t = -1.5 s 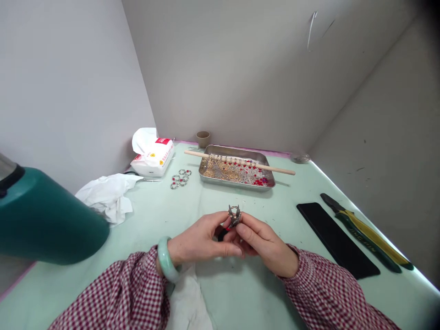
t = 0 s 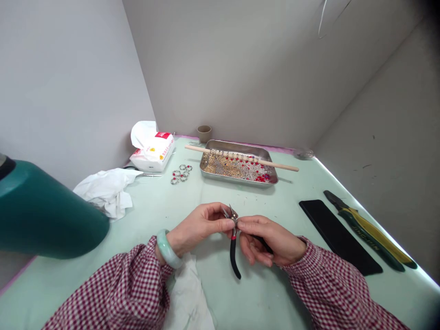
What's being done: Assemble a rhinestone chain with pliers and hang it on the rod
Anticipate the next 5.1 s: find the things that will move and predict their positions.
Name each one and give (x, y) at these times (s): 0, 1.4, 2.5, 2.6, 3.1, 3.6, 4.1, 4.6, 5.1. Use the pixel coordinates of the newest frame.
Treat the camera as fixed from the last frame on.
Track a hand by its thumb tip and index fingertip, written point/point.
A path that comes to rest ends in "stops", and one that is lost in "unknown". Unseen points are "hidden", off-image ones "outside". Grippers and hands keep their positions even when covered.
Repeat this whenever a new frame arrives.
small black-handled needle-nose pliers: (239, 232) (239, 243) stops
beaded metal ring: (232, 214) (231, 212) (229, 217) (223, 220) (227, 219) (227, 222) (231, 221) (241, 206) (232, 213)
left hand: (237, 223)/(237, 222) (231, 210)/(231, 219) (209, 187)/(232, 196) (209, 188)/(236, 197) (202, 186)/(237, 187) (199, 185)/(239, 188) (193, 184)/(239, 187) (211, 192)/(239, 191) (233, 215)/(232, 217)
right hand: (237, 222)/(231, 239) (236, 216)/(237, 214) (234, 223)/(227, 209) (231, 226)/(224, 212) (229, 228)/(228, 211) (226, 231)/(223, 223) (233, 225)/(229, 222) (241, 213)/(237, 202) (237, 213)/(237, 213)

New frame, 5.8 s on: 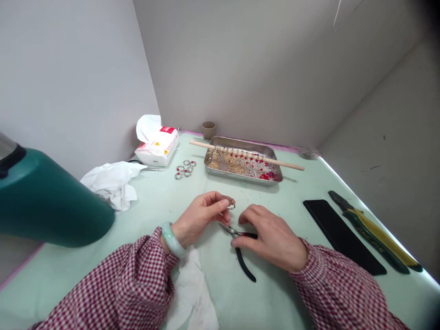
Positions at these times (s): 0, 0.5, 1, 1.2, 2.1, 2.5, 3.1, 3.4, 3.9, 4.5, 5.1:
small black-handled needle-nose pliers: (240, 238) (246, 234) (251, 213) (248, 214) (243, 215) (242, 215) (244, 216) (248, 212) (246, 215) stops
beaded metal ring: (231, 204) (229, 200) (222, 188) (221, 191) (226, 194) (226, 194) (227, 194) (223, 192) (228, 202) (227, 198) (227, 194)
left hand: (231, 202)/(233, 205) (228, 198)/(231, 201) (218, 187)/(222, 189) (221, 190)/(224, 192) (225, 201)/(229, 201) (225, 201)/(230, 202) (226, 200)/(228, 201) (224, 191)/(221, 194) (229, 196)/(228, 198) stops
right hand: (235, 242)/(242, 228) (254, 241)/(246, 232) (260, 211)/(240, 211) (252, 219)/(235, 214) (244, 223)/(230, 215) (244, 223)/(229, 216) (243, 223)/(230, 217) (244, 219)/(235, 214) (244, 222)/(236, 217) (243, 223)/(235, 219) (240, 223)/(229, 214)

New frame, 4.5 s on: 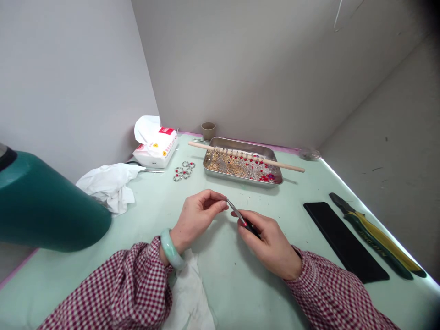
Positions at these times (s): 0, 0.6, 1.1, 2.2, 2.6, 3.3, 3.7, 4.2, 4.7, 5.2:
small black-handled needle-nose pliers: (243, 221) (241, 221) (242, 224) (239, 222) (240, 224) (233, 227) (235, 223) (237, 220) (239, 218) (242, 224)
beaded metal ring: (226, 201) (226, 197) (226, 196) (226, 199) (226, 199) (226, 199) (230, 202) (233, 204) (236, 209) (241, 218)
left hand: (227, 202)/(227, 200) (225, 201)/(226, 201) (226, 201)/(227, 200) (227, 200)/(227, 200) (226, 200)/(227, 200) (224, 197)/(226, 199) (228, 202)/(228, 199) (233, 209)/(231, 197) (234, 218)/(236, 200) (244, 228)/(254, 215)
right hand: (242, 227)/(234, 223) (239, 227)/(228, 218) (242, 226)/(227, 218) (236, 226)/(225, 215) (239, 226)/(226, 219) (233, 228)/(223, 228) (235, 226)/(225, 223) (239, 226)/(237, 238) (240, 226)/(233, 232) (242, 231)/(236, 245)

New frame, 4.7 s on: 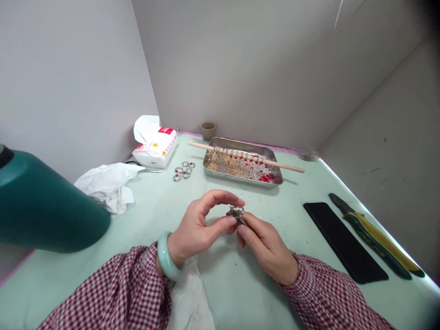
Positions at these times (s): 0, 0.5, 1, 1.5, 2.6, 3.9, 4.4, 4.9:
small black-handled needle-nose pliers: (239, 219) (243, 225) (250, 222) (239, 227) (243, 246) stops
beaded metal ring: (236, 210) (242, 219) (248, 213) (237, 212) (238, 214) (231, 217) (235, 217) (231, 222)
left hand: (235, 219)/(237, 201) (246, 229)/(255, 215) (248, 230)/(255, 205) (238, 213)/(244, 208) (232, 203)/(237, 212) (223, 197)/(248, 194) (228, 207)/(253, 198) (211, 190)/(253, 199)
right hand: (241, 226)/(234, 233) (243, 231)/(237, 246) (250, 228)/(239, 238) (244, 226)/(236, 238) (245, 214)/(243, 219) (235, 224)/(234, 217) (238, 216)/(234, 222) (232, 231)/(230, 232)

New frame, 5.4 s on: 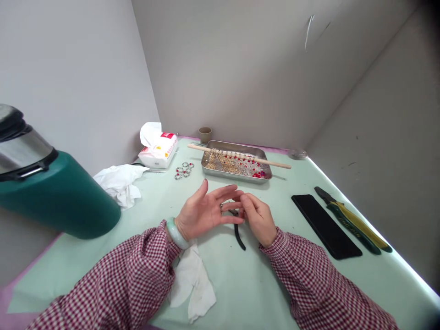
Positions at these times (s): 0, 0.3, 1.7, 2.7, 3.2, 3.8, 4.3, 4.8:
left hand: (207, 178)/(238, 187) (210, 180)/(237, 195) (261, 275)/(259, 288) (237, 238)/(233, 235) (238, 227)/(232, 222) stops

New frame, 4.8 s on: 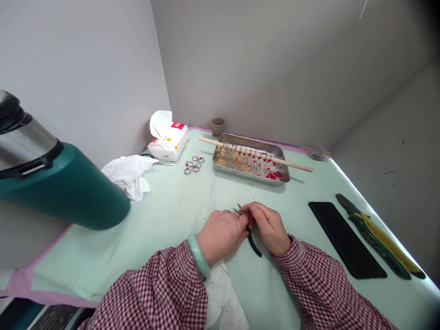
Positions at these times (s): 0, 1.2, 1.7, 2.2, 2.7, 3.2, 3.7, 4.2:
left hand: (247, 231)/(243, 226) (247, 231)/(243, 225) (247, 232)/(244, 224) (247, 232)/(243, 225) (242, 225)/(238, 224) (239, 222)/(235, 222) stops
right hand: (252, 206)/(242, 213) (251, 207)/(241, 212) (250, 207)/(241, 212) (251, 207)/(241, 212) (269, 199)/(255, 203) (264, 200)/(253, 205) stops

